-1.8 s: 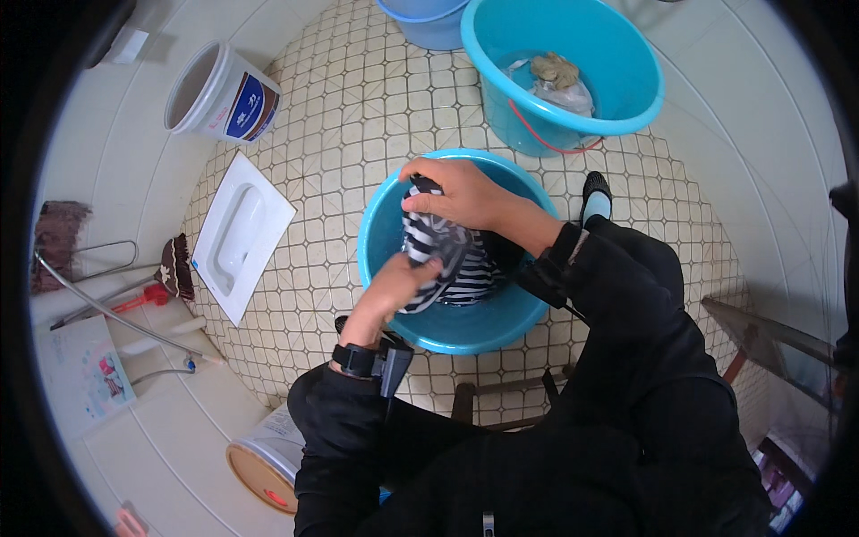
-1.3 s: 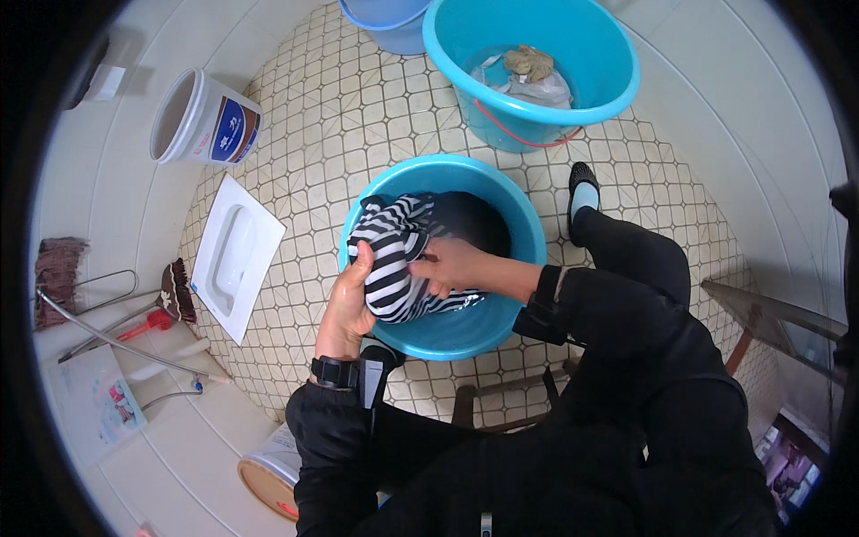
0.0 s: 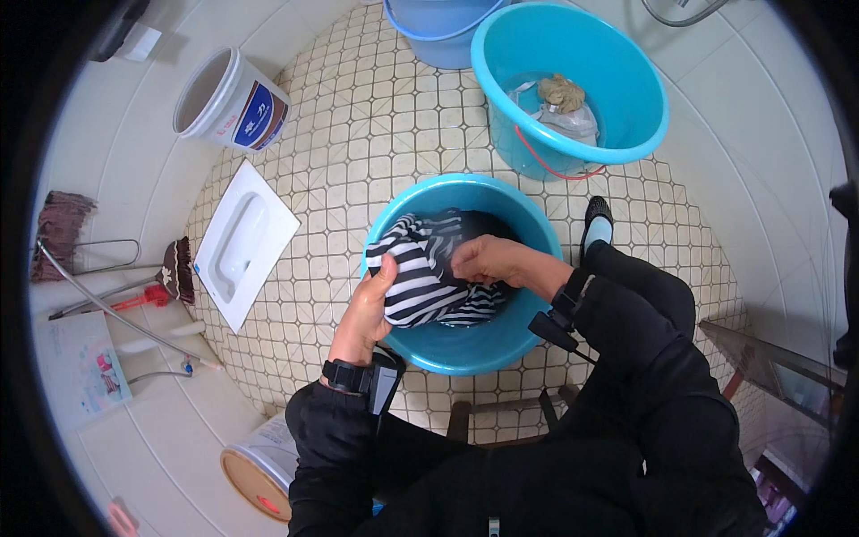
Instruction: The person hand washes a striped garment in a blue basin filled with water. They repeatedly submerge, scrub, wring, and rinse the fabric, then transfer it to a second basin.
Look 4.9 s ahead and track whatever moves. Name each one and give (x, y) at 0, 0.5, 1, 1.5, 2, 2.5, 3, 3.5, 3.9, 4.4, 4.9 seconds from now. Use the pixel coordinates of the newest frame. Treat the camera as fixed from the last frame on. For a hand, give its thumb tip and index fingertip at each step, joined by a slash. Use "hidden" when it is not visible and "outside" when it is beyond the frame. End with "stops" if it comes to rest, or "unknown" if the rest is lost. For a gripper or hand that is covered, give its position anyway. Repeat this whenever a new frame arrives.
black and white striped garment: (427, 268) (445, 250) (456, 276) (452, 259) (427, 260) (437, 264) (427, 264) (435, 269) (437, 259) (451, 266) (454, 271)
left hand: (386, 253)/(413, 248) (383, 245)/(397, 251) (438, 269)/(432, 265) (441, 281)/(445, 255) (396, 283)/(391, 230) (443, 297)/(435, 240) (459, 311)/(471, 242) (478, 319)/(502, 260) (460, 300)/(464, 241) (459, 299)/(468, 249) (437, 295)/(444, 259)
right hand: (452, 264)/(457, 267) (508, 165)/(510, 182) (451, 233)/(458, 248) (417, 334)/(426, 331) (473, 258)/(476, 265) (446, 265)/(448, 261) (454, 263)/(455, 278) (476, 276)/(472, 275) (479, 270)/(483, 274) (451, 295)/(453, 295) (467, 254)/(474, 253)

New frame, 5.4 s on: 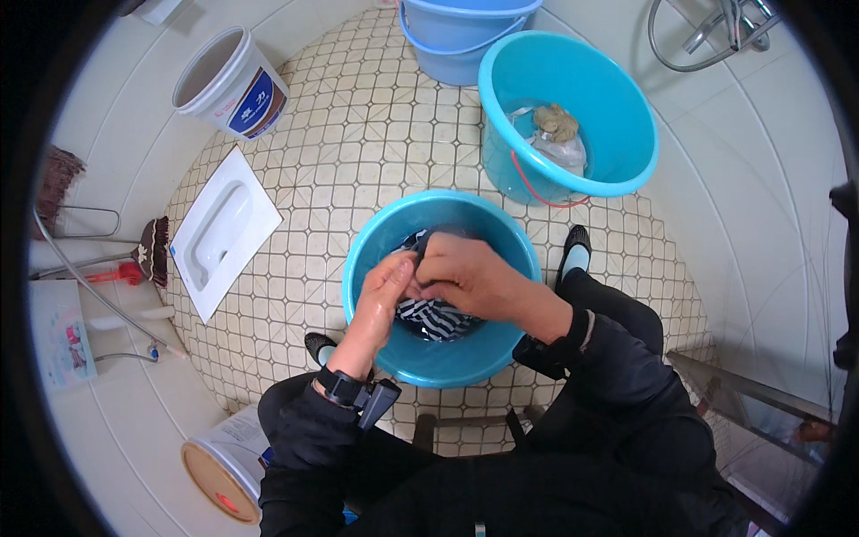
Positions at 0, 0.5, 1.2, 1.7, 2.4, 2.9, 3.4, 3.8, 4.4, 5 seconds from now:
black and white striped garment: (432, 306) (416, 277) (428, 284) (429, 284) (426, 283) (426, 289) (428, 282) (441, 267) (427, 281) (428, 292)
left hand: (411, 268)/(420, 257) (382, 257)/(394, 251) (402, 288)/(403, 261) (398, 272)/(418, 256) (401, 267)/(413, 257) (417, 278)/(424, 252) (423, 274)/(422, 254) (439, 294)/(403, 255) (393, 268)/(393, 270) (404, 281)/(396, 262)
right hand: (426, 298)/(429, 284) (419, 308)/(426, 271) (438, 256)/(418, 266) (435, 242)/(430, 259) (434, 258)/(440, 256) (430, 275)/(440, 265) (439, 283)/(442, 274) (470, 219)/(456, 222) (460, 235)/(464, 243) (430, 271)/(439, 270)

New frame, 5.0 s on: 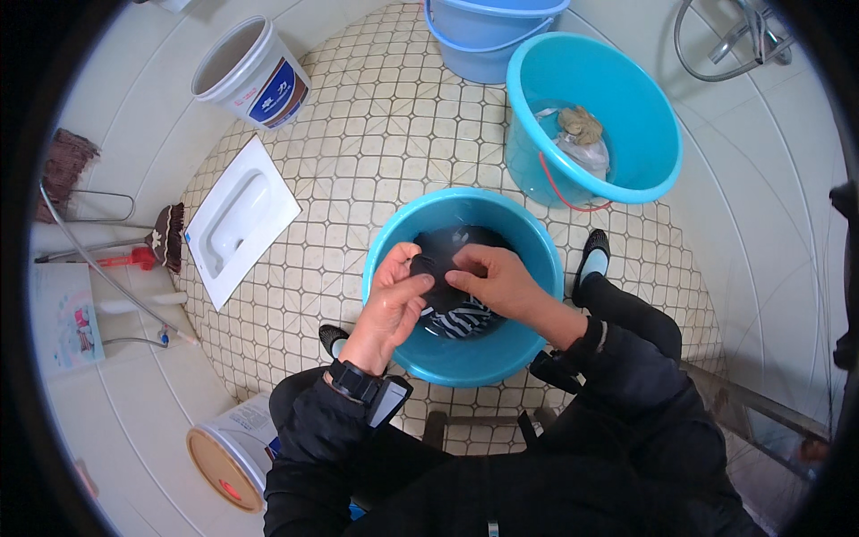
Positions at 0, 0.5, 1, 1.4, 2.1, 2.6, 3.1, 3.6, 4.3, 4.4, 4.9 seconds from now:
black and white striped garment: (451, 290) (451, 283) (451, 281) (454, 277) (484, 259) (464, 297) (501, 294) (482, 272) (519, 236) (505, 239) (440, 276)
left hand: (428, 278)/(420, 258) (434, 285)/(437, 271) (416, 261)/(433, 251) (442, 274)/(449, 251) (446, 288)/(442, 263) (445, 288)/(459, 257) (452, 290)/(457, 261) (448, 282)/(442, 224) (438, 262)/(440, 259) (426, 257)/(434, 256) (412, 253)/(424, 264)
right hand: (454, 269)/(463, 268) (462, 255)/(455, 269) (464, 252)/(474, 256) (448, 282)/(466, 275) (593, 188)/(524, 191) (469, 296)/(465, 263) (570, 292)/(573, 287) (507, 276)/(504, 243) (616, 227)/(610, 183) (576, 230)/(580, 186) (491, 303)/(465, 243)

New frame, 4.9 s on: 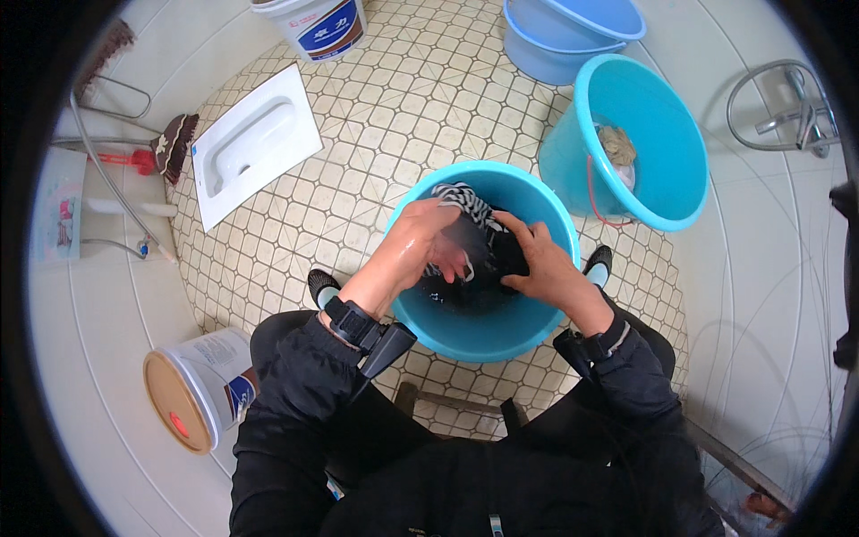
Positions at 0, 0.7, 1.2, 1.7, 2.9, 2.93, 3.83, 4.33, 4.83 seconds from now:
black and white striped garment: (472, 242) (490, 240) (495, 254) (454, 243) (501, 249) (499, 249) (576, 254) (569, 244) (462, 245)
left hand: (457, 210)/(464, 225) (430, 205)/(432, 229) (479, 249)/(486, 229) (449, 211)/(463, 198) (446, 265)/(432, 259) (456, 282)/(438, 274) (453, 267)/(441, 237) (460, 224)/(467, 205) (414, 234)/(423, 199)
right hand: (510, 282)/(503, 217) (554, 233)/(539, 233) (514, 235)/(512, 236) (466, 273)/(463, 249) (569, 219)/(566, 228) (550, 230)/(553, 230) (702, 246)/(688, 199) (677, 243)/(668, 196) (525, 313)/(509, 286)

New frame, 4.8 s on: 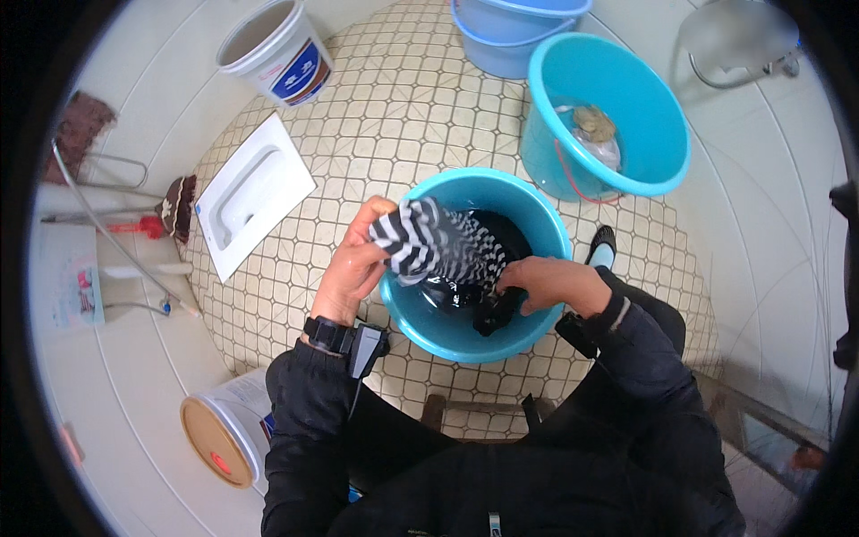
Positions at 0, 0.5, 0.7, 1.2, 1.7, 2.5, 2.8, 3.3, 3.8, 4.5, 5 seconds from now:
black and white striped garment: (446, 252) (458, 258) (454, 256) (460, 249) (466, 243) (445, 247) (457, 257) (449, 249) (451, 251) (442, 256) (479, 258)
left hand: (395, 250)/(395, 217) (415, 263)/(425, 232) (418, 260)/(428, 229) (456, 254)/(444, 237) (424, 243)/(425, 233) (419, 219)/(421, 219) (450, 235)/(449, 232) (491, 275)/(487, 273) (510, 277)/(505, 272) (499, 256)/(491, 253) (478, 232)/(465, 232)
right hand: (524, 306)/(505, 283) (477, 243)/(475, 213) (464, 237)/(466, 232) (470, 244)/(467, 232) (496, 232)/(498, 209) (455, 283)/(457, 286) (473, 269)/(471, 263) (466, 280)/(461, 273) (496, 288)/(493, 280) (489, 286)/(488, 277) (488, 247)/(483, 246)

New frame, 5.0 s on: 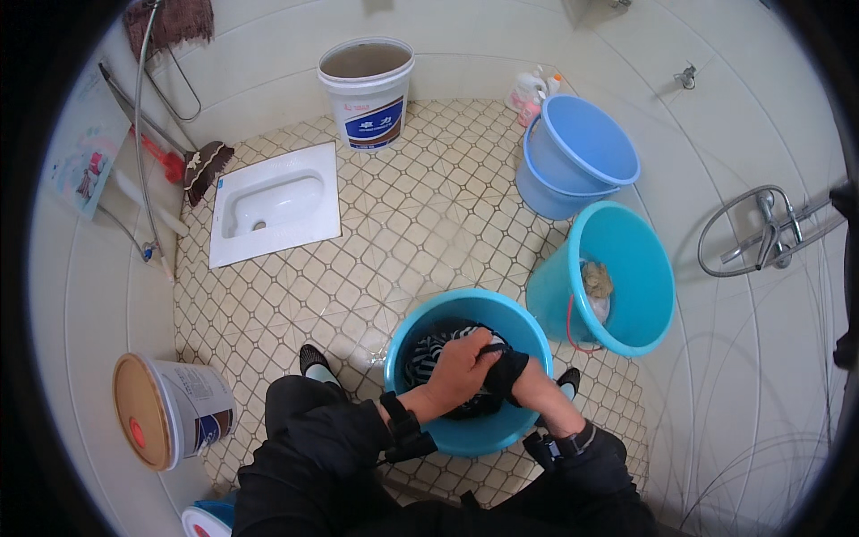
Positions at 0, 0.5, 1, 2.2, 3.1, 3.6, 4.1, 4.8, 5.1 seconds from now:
black and white striped garment: (486, 371) (487, 358) (473, 367) (479, 367) (475, 373) (476, 356) (474, 358) (479, 356) (478, 365)
left hand: (496, 351)/(486, 347) (459, 347)/(452, 336) (463, 343)/(463, 342) (475, 346)/(465, 345) (472, 331)/(463, 337) (459, 330)/(464, 328) (461, 319)/(480, 322) (458, 330)/(458, 327) (474, 344)/(471, 348)
right hand: (494, 363)/(489, 360) (543, 331)/(546, 325) (493, 360)/(493, 326) (503, 334)/(491, 332) (481, 353)/(487, 352) (505, 335)/(501, 336) (503, 327)/(501, 333) (530, 331)/(520, 334) (501, 343)/(504, 353)

